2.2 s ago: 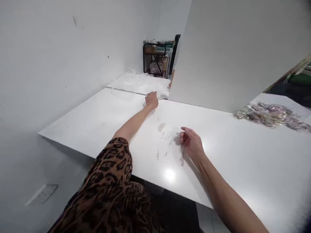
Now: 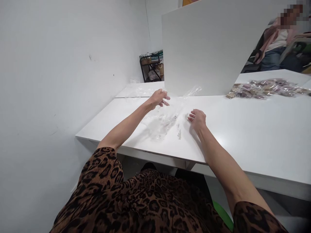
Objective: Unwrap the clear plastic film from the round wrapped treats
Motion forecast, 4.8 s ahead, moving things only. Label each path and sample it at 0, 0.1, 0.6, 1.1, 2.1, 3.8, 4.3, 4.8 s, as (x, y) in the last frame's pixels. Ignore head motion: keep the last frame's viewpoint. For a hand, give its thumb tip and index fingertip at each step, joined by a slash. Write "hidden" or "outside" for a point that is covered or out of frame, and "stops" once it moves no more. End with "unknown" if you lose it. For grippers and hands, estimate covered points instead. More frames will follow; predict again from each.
clear plastic film: (168, 115) (170, 114) (167, 106) (159, 104) (156, 118) (165, 118) (168, 122) (166, 129)
pair of pinkish wrapped treats: (169, 124) (173, 126) (177, 123) (178, 131) (179, 126) hidden hidden hidden
left hand: (168, 92)/(166, 95) (168, 87)/(167, 90) (165, 65)/(167, 71) (154, 65)/(154, 71) (148, 93)/(147, 95) (143, 113)/(141, 118) (159, 135)/(157, 121) (160, 132)/(159, 132)
right hand: (192, 110)/(195, 111) (191, 110)/(194, 110) (191, 109)/(192, 108) (173, 123)/(172, 119) (174, 120)/(181, 119) unknown

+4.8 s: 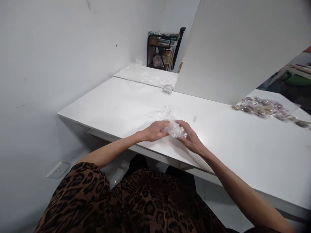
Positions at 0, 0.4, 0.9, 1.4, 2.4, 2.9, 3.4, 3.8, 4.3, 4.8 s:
clear plastic film: (173, 128) (160, 124) (143, 58) (147, 82) stops
clear plastic film: (168, 89) (168, 89) (168, 89) (169, 88) (177, 115) (182, 114) (192, 117) (197, 116) (180, 115) (184, 115)
pair of brown wrapped treats: (168, 90) (168, 90) (168, 90) (168, 96) (170, 111) (174, 116) (177, 122) (179, 126) (179, 121) (183, 120)
left hand: (171, 132)/(168, 131) (160, 126)/(158, 123) (140, 62)/(138, 60) (174, 92)/(171, 88) (170, 103)/(173, 106) (176, 101)/(177, 113) (180, 114)/(177, 109) (181, 123)/(182, 118) (176, 115)/(174, 113) unknown
right hand: (173, 135)/(173, 123) (168, 128)/(166, 119) (172, 125)/(169, 120) (169, 129)/(166, 123) (181, 123)/(188, 104) (193, 111)/(192, 114) (203, 108)/(197, 112) (219, 109)/(217, 113) (191, 113)/(194, 112) (209, 106)/(206, 111)

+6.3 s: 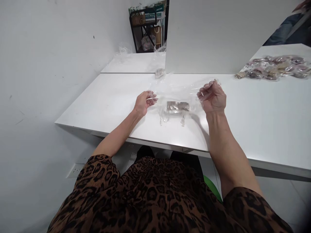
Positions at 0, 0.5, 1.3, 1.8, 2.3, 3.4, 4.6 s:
clear plastic film: (179, 98) (180, 93) (182, 84) (187, 59) (204, 62) (145, 97) (163, 106)
pair of brown wrapped treats: (178, 107) (179, 110) (169, 105) (180, 105) hidden (196, 103) hidden
left hand: (152, 95)/(152, 94) (158, 84)/(152, 79) (176, 76)/(174, 79) (176, 45)/(179, 53) (194, 48)/(195, 59) (130, 89)/(130, 90) (153, 117)/(152, 103)

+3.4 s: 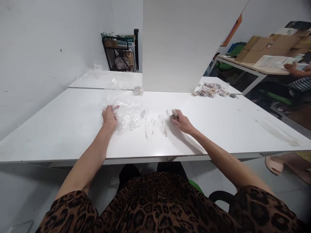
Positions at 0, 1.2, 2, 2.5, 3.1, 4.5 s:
clear plastic film: (126, 113) (148, 120) (100, 50) (80, 77) stops
clear plastic film: (138, 91) (138, 91) (138, 91) (138, 89) (155, 118) (163, 113)
pair of brown and yellow wrapped treats: (138, 91) (138, 91) (138, 91) (144, 104) (152, 121) (159, 121)
left hand: (112, 106)/(112, 107) (141, 133)/(138, 119) (109, 68)/(98, 68) (140, 91)/(139, 89) (154, 110)/(150, 111) (153, 115)/(150, 117)
right hand: (173, 120)/(171, 115) (143, 124)/(141, 126) (154, 122)/(152, 124) (156, 117)/(154, 119) (158, 116)/(157, 118) (171, 106)/(174, 111)

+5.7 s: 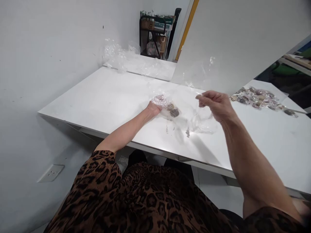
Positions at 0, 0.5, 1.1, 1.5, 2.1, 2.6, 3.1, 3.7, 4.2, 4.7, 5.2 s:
clear plastic film: (187, 107) (205, 94) (204, 101) (221, 82) (219, 68) (163, 102) (159, 105) (162, 113) (139, 62) (139, 49) (139, 49)
pair of brown and yellow wrapped treats: (173, 110) (178, 114) (176, 119) (184, 115) (189, 117) (207, 126) hidden hidden hidden hidden hidden
clear plastic film: hidden hidden (163, 82) (163, 82) (163, 82) (163, 82) (163, 82) (163, 82) (163, 82) (162, 81) (181, 99)
bunch of round wrapped treats: hidden hidden hidden hidden (163, 84) (163, 84) (163, 84) (163, 84) (163, 84) (168, 92) (175, 102)
left hand: (163, 97)/(164, 96) (181, 82)/(175, 69) (186, 79)/(184, 82) (203, 75)/(199, 79) (206, 72)/(210, 72) (146, 74)/(147, 73) (143, 90)/(144, 91) (166, 116)/(162, 107) (145, 65)/(139, 63) (169, 88)/(165, 81) (174, 93)/(181, 97)
right hand: (196, 96)/(198, 100) (201, 73)/(204, 75) (211, 111)/(209, 103) (177, 122)/(180, 108) (203, 109)/(190, 108) (206, 122)/(207, 121) unknown

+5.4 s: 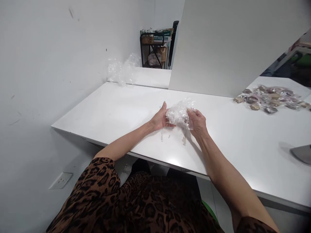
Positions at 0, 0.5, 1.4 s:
clear plastic film: (180, 114) (175, 120) (204, 103)
bunch of round wrapped treats: (173, 117) (174, 123) (194, 135)
left hand: (169, 102)/(177, 109) (169, 105)/(169, 109) (198, 100)/(191, 101)
right hand: (187, 109)/(190, 110) (187, 110)/(190, 111) (245, 47)/(234, 63)

